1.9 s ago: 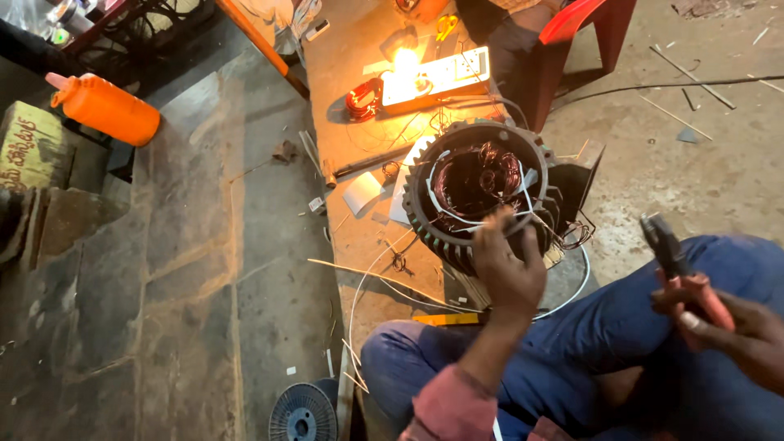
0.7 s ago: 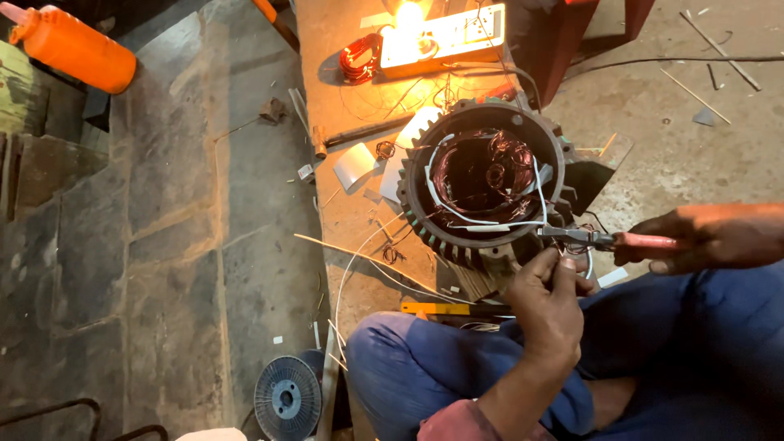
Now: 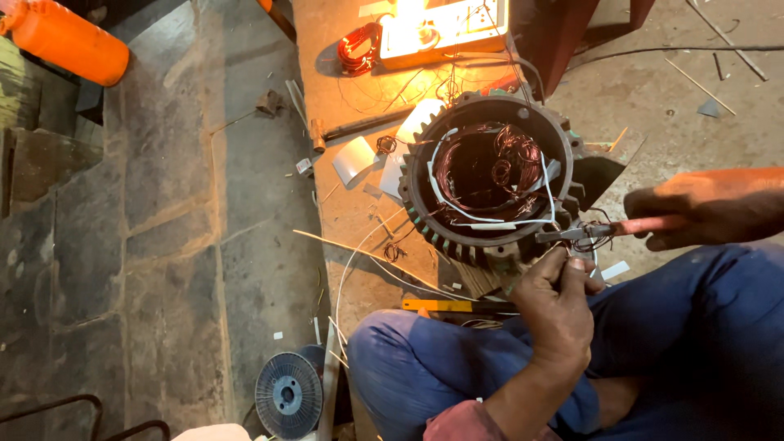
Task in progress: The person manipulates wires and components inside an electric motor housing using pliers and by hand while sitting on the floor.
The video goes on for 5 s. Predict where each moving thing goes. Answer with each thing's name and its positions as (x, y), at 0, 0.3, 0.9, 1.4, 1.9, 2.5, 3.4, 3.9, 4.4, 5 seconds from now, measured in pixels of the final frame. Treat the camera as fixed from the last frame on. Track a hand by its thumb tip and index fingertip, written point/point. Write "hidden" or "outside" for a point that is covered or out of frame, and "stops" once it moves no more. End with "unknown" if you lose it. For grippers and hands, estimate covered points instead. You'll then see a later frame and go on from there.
red-handled pliers: (609, 229) (609, 232) (617, 238) (691, 286) (684, 296) (672, 316) (623, 270) (621, 268) (612, 296) (649, 283)
left hand: (578, 258)/(592, 265) (581, 260)/(594, 264) (596, 276)/(601, 265) (436, 277)/(443, 272) (427, 254)/(420, 244) (554, 238)/(536, 223) (568, 217)/(553, 219) (571, 215)/(558, 217) stops
right hand: (647, 251)/(629, 226) (646, 250)/(635, 229) (645, 249)/(646, 222) (699, 343)/(672, 319) (685, 354)/(660, 325) (683, 364)/(683, 324) (630, 302)/(643, 283) (631, 307)/(636, 274) (633, 325)/(602, 320) (655, 328)/(663, 291)

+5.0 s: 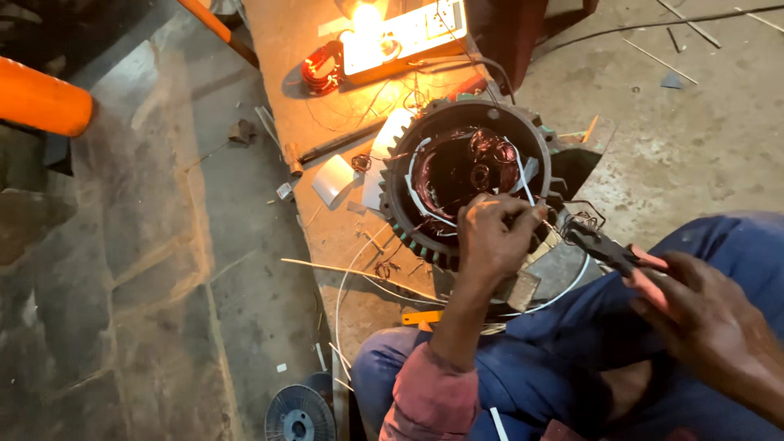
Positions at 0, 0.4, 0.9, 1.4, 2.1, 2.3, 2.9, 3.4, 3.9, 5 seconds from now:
red-handled pliers: (625, 263) (604, 256) (611, 280) (644, 274) (600, 261) (601, 266) (644, 301) (619, 264) (614, 265) (700, 407)
right hand: (637, 306)/(639, 270) (612, 289)/(621, 254) (619, 304)/(600, 306) (650, 320)/(645, 297) (606, 297)/(618, 256) (611, 301)/(616, 280) (657, 328)/(648, 322) (622, 300)/(635, 269) (619, 299)/(632, 274) (686, 412)/(681, 401)

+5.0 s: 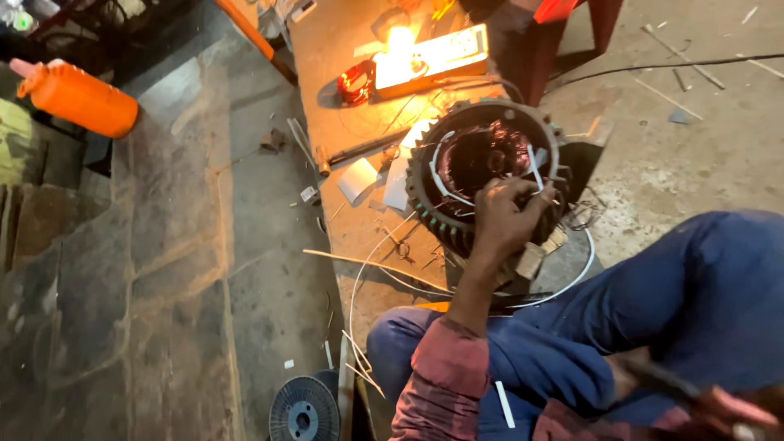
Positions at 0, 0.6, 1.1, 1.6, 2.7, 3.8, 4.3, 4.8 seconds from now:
red-handled pliers: (698, 397) (678, 417) (677, 418) hidden hidden hidden hidden (666, 427)
short white insulated wire: (411, 281) (411, 281) (411, 281) (416, 274) (408, 274) (430, 304) (443, 327) (426, 329)
left hand: (551, 191)/(540, 188) (462, 270)/(458, 267) (442, 298)/(438, 293) (378, 261)/(378, 262) (365, 261)/(372, 264) (396, 291)/(391, 284) (386, 332)/(382, 326) (374, 350)/(369, 348)
right hand: (685, 401)/(681, 393) outside (643, 432)/(637, 375) (463, 300)/(463, 293) (438, 288)/(447, 283) (473, 308)/(462, 290) (490, 331)/(477, 299) outside/(686, 428)

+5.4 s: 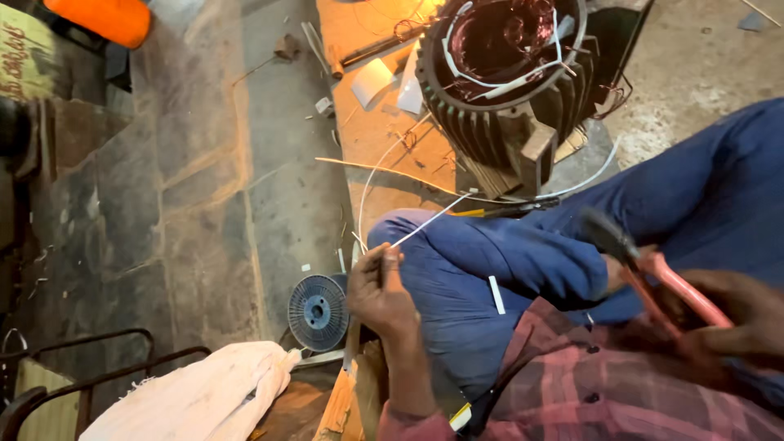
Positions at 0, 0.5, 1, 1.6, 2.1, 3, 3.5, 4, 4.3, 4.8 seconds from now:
red-handled pliers: (647, 272) (458, 283) (448, 274) (446, 271) (459, 265) (498, 300) (521, 321) stops
short white insulated wire: (429, 220) (438, 225) (447, 224) (446, 223) (455, 217) (411, 200) stops
white-sleeved copper leads twisted together: (560, 62) (560, 62) (560, 62) (560, 62) (560, 62) (560, 62) (560, 62) (560, 62) (560, 62) (547, 92)
left hand: (389, 251)/(383, 248) (399, 255)/(391, 254) (404, 254)/(399, 254) (407, 256)/(401, 254) (415, 253)/(413, 252) (338, 276)/(334, 272) (459, 267)/(457, 260) (500, 253)/(499, 245) (488, 193)/(484, 186) (547, 90)/(539, 86)
right hand: (682, 348)/(652, 302) (492, 341)/(459, 318) (476, 324)/(449, 304) (466, 311)/(452, 304) (456, 306)/(462, 294) (482, 375)/(483, 361) (519, 284)/(505, 251) (531, 237)/(522, 211) (613, 117)/(619, 98) (586, 122)/(579, 123)

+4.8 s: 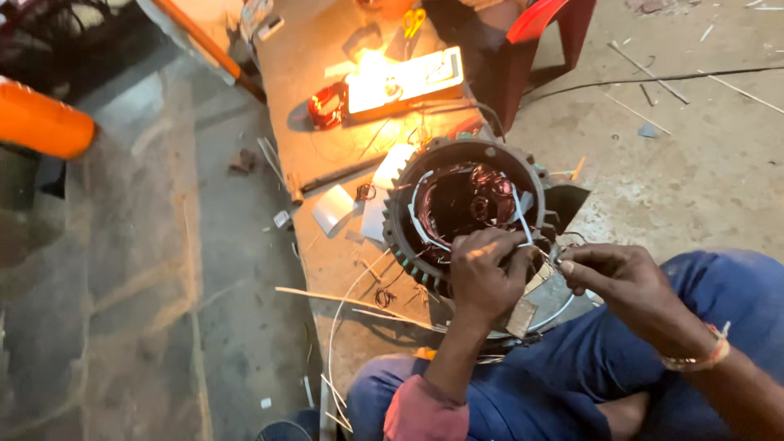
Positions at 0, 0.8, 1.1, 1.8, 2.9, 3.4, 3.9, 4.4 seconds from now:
right hand: (569, 270)/(561, 266) (568, 271)/(556, 274) (570, 270)/(558, 275) (574, 263)/(564, 281) (566, 270)/(572, 254) (573, 255)/(563, 273) (557, 262)/(557, 257) (566, 256)/(556, 267)

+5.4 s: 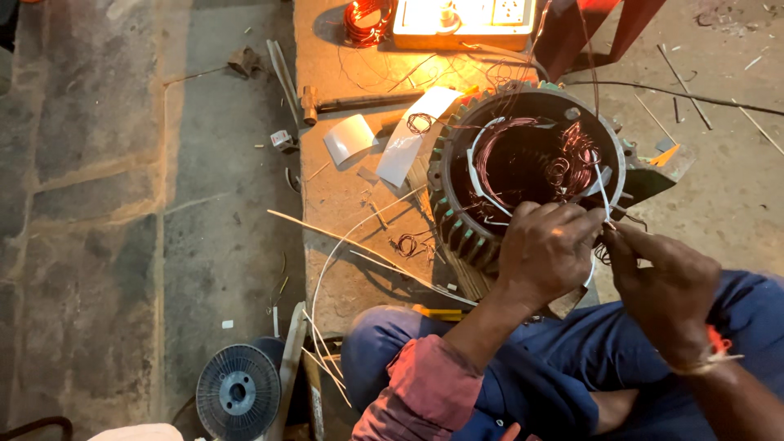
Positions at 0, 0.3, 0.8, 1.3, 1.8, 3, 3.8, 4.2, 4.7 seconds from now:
left hand: (595, 230)/(604, 214) (594, 233)/(606, 214) (591, 236)/(605, 215) (588, 237)/(607, 211) (586, 239)/(607, 213) (585, 238)/(606, 212) (584, 240)/(606, 213) (587, 246)/(608, 212) (584, 237)/(596, 209)
right hand: (610, 233)/(616, 227) (639, 231)/(611, 251) (616, 242)/(623, 234) (619, 239)/(618, 235) (637, 230)/(615, 244) (617, 231)/(613, 237) (632, 230)/(616, 234) (621, 228)/(622, 223) (608, 238)/(613, 184)

